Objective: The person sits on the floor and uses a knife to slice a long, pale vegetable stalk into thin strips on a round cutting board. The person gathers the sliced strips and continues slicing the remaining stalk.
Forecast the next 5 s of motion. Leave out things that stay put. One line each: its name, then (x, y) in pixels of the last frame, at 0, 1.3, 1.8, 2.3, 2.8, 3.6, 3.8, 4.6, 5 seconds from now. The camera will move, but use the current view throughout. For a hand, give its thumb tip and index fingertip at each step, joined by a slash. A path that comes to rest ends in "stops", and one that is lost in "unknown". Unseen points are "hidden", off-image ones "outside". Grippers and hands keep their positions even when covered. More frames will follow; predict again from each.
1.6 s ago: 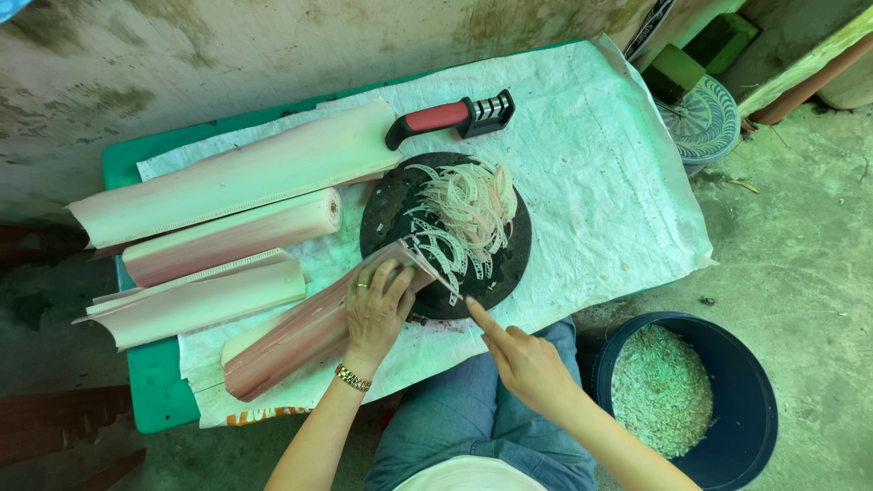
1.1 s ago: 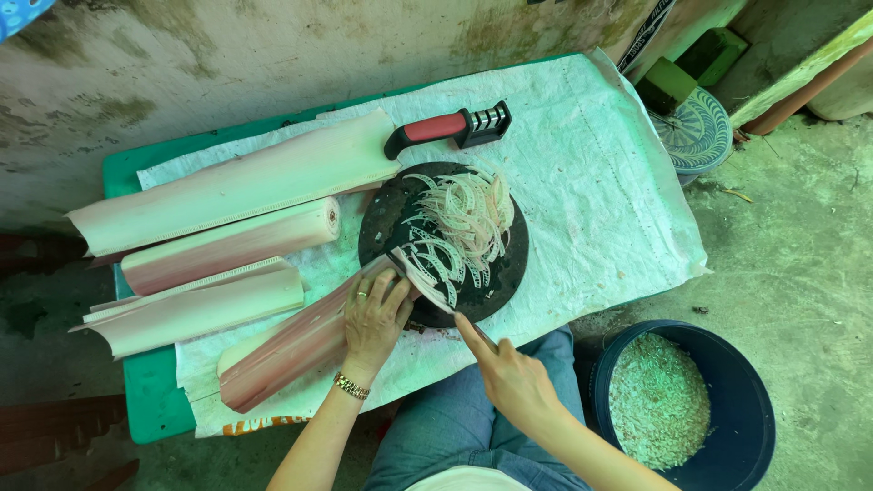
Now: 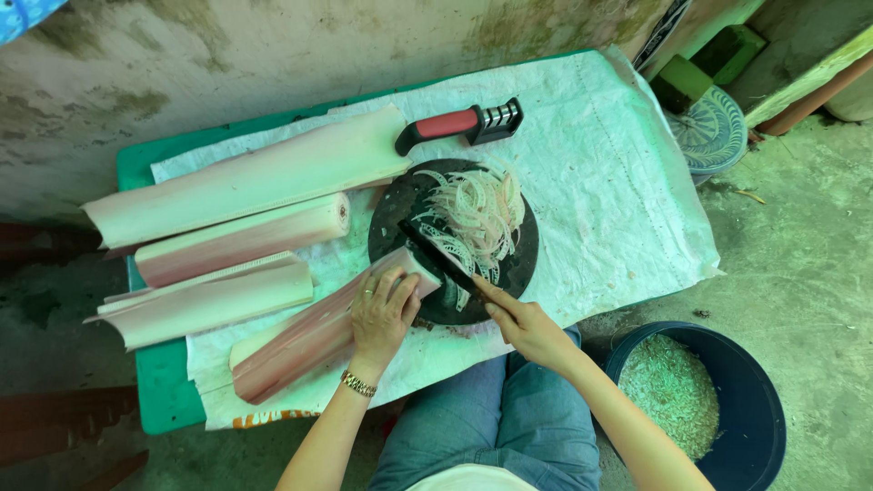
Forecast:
kitchen knife with dark blade: (460, 277) (461, 284) (456, 295) (443, 270) (450, 290) (453, 296) (434, 274) (467, 255) (477, 261)
left hand: (415, 291)/(414, 277) (409, 274)/(408, 261) (410, 276)/(406, 262) (408, 275)/(405, 262) (408, 278)/(405, 262) (409, 278)/(402, 262) (405, 278)/(403, 262) (401, 283)/(398, 262) (447, 271)/(439, 256)
right hand: (488, 307)/(475, 270) (495, 334)/(483, 294) (497, 346)/(480, 306) (472, 311)/(460, 273) (493, 342)/(471, 297) (495, 350)/(474, 307) (468, 321)/(448, 280) (492, 297)/(485, 260) (501, 308)/(512, 269)

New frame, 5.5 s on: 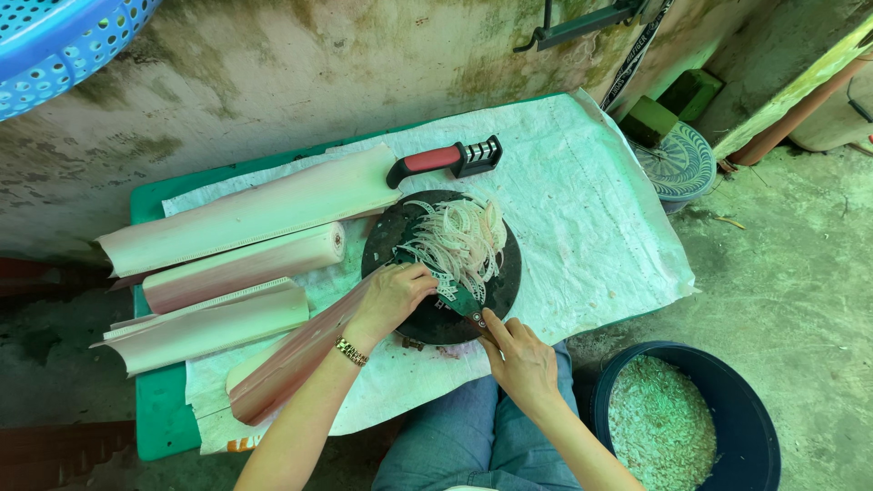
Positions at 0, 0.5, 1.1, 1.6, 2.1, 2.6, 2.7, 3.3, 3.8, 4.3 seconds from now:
kitchen knife with dark blade: (461, 300) (456, 317) (449, 321) (440, 331) (431, 307) (429, 317) (422, 305) (431, 324) (443, 276) (459, 294)
left hand: (431, 295)/(432, 289) (424, 257)/(423, 248) (388, 303)/(381, 292) (395, 316)/(391, 301) (398, 316)/(395, 300) (396, 319)/(396, 302) (398, 318)/(396, 302) (401, 322)/(395, 303) (399, 328)/(392, 302) (392, 336)/(396, 299)
right hand: (482, 340)/(486, 309) (485, 363)/(486, 330) (483, 365)/(476, 327) (479, 384)/(467, 339) (456, 348)/(443, 309) (466, 370)/(443, 327) (456, 352)/(434, 313) (471, 373)/(448, 332) (469, 323)/(462, 286) (484, 334)/(474, 301)

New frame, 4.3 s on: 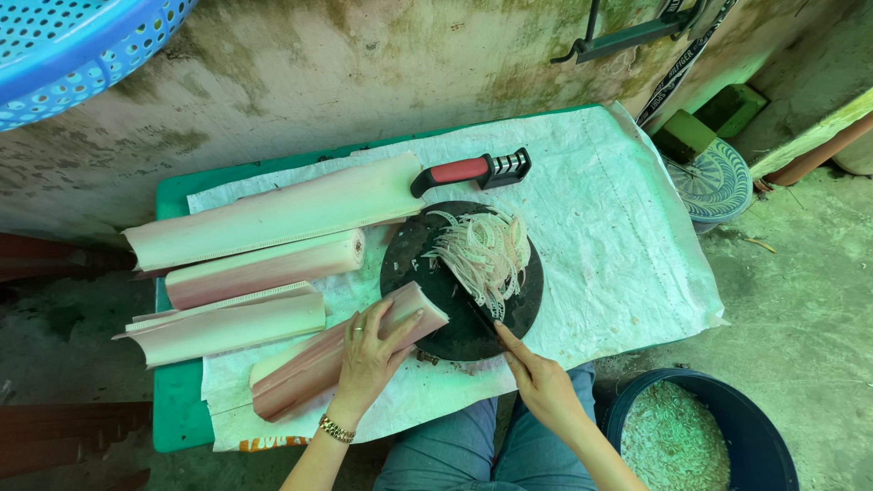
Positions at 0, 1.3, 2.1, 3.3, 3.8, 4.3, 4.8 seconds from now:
kitchen knife with dark blade: (483, 311) (457, 327) (455, 315) (465, 350) (460, 346) (454, 317) (470, 340)
right hand: (506, 355)/(498, 320) (483, 371)/(468, 331) (483, 356)/(469, 314) (508, 415)/(482, 363) (501, 408)/(481, 360) (483, 356)/(469, 316) (506, 391)/(491, 350)

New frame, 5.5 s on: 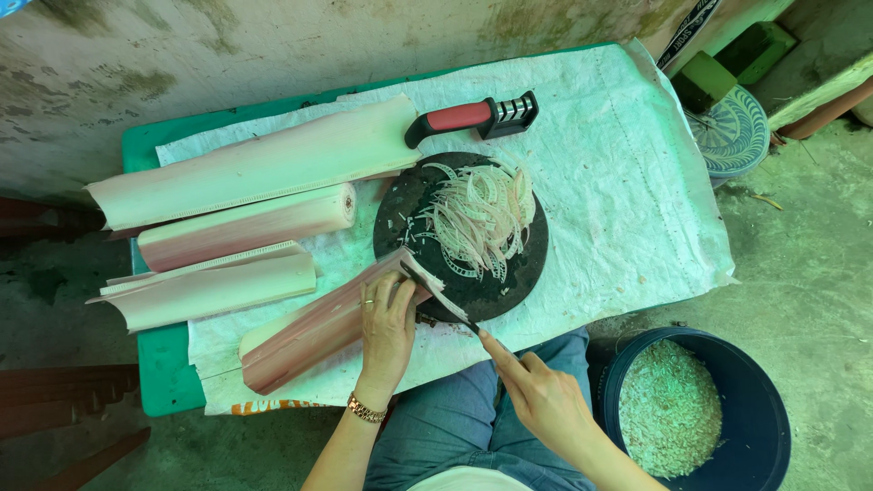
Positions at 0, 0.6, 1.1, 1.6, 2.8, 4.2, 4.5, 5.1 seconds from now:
kitchen knife with dark blade: (460, 314) (446, 283) (449, 303) (460, 292) (473, 301) (524, 237) (537, 247) (479, 306)
pinkish-red banana stalk piece: (336, 323) (336, 320) (332, 329) (336, 326) (336, 328) (327, 340) (327, 340) (330, 327)
left hand: (413, 302)/(413, 281) (414, 300)/(414, 279) (412, 305)/(413, 281) (411, 308)/(415, 284) (409, 308)/(414, 284) (469, 218)/(449, 213) (468, 202)/(449, 177) (390, 333)/(374, 270)
right hand: (502, 374)/(485, 332) (471, 327)/(457, 285) (496, 364)/(471, 317) (494, 344)/(478, 302) (515, 345)/(496, 310) (555, 293)/(556, 262) (557, 318)/(575, 279) (507, 355)/(503, 312)

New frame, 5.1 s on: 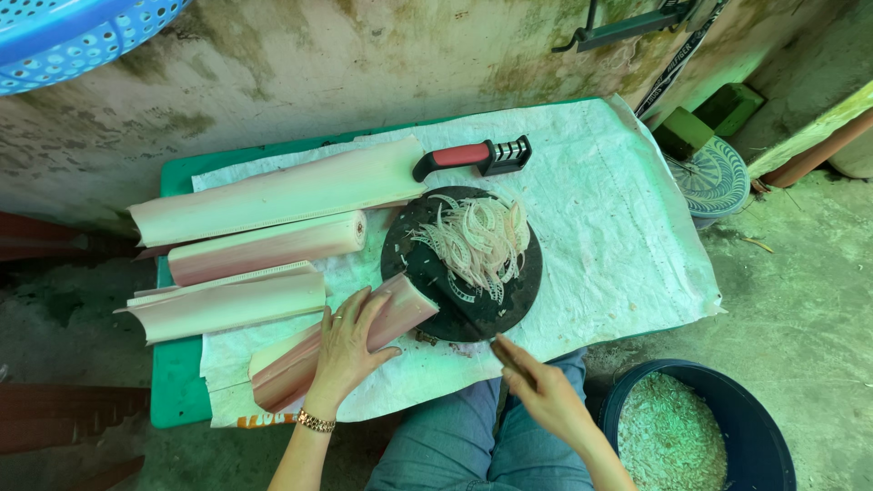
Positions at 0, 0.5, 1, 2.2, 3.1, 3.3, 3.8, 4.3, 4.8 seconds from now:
kitchen knife with dark blade: (479, 327) (455, 324) (477, 315) (474, 306) (479, 331) (475, 324) (480, 327) (464, 294) (463, 304)
pinkish-red banana stalk piece: (341, 342) (340, 346) (367, 325) (372, 325) (368, 324) stops
left hand: (396, 353)/(383, 293) (388, 355)/(390, 302) (421, 330)/(412, 287) (435, 320)/(446, 295) (430, 320)/(438, 296) stops
right hand: (505, 373)/(501, 333) (477, 358)/(470, 317) (494, 365)/(495, 326) (498, 352)/(486, 312) (522, 398)/(501, 346) (514, 389)/(494, 339) (518, 392)/(500, 339) (486, 335)/(478, 294) (496, 353)/(478, 310)

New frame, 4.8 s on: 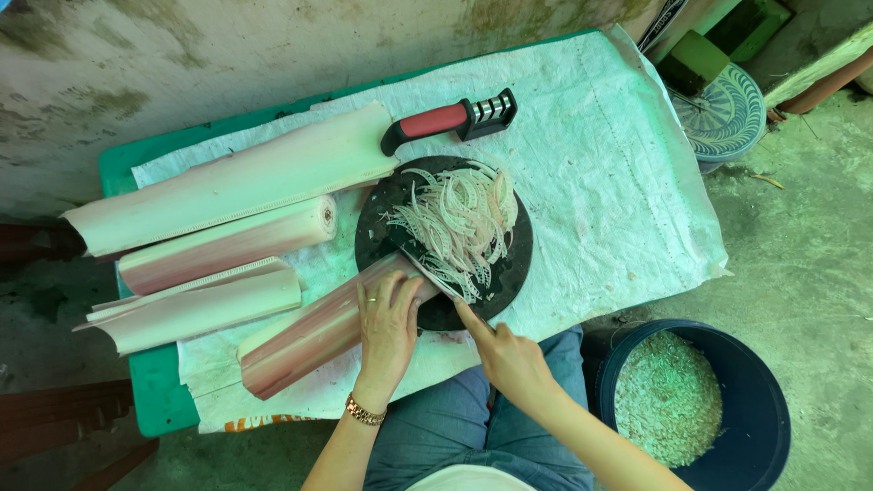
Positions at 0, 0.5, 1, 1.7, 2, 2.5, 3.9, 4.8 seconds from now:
kitchen knife with dark blade: (447, 291) (463, 317) (453, 303) (454, 272) (448, 298) (460, 307) (520, 247) (451, 327)
left hand: (415, 305)/(417, 281) (414, 304)/(412, 284) (414, 303)/(411, 284) (410, 308)/(407, 289) (410, 312)/(405, 291) (387, 304)/(380, 282) (443, 209)/(447, 198) (394, 300)/(387, 280)
right hand: (486, 341)/(463, 296) (515, 383)/(483, 329) (495, 361)/(473, 314) (486, 316)/(474, 276) (483, 344)/(459, 303) (495, 350)/(478, 311) (541, 308)/(558, 268) (487, 377)/(476, 331)

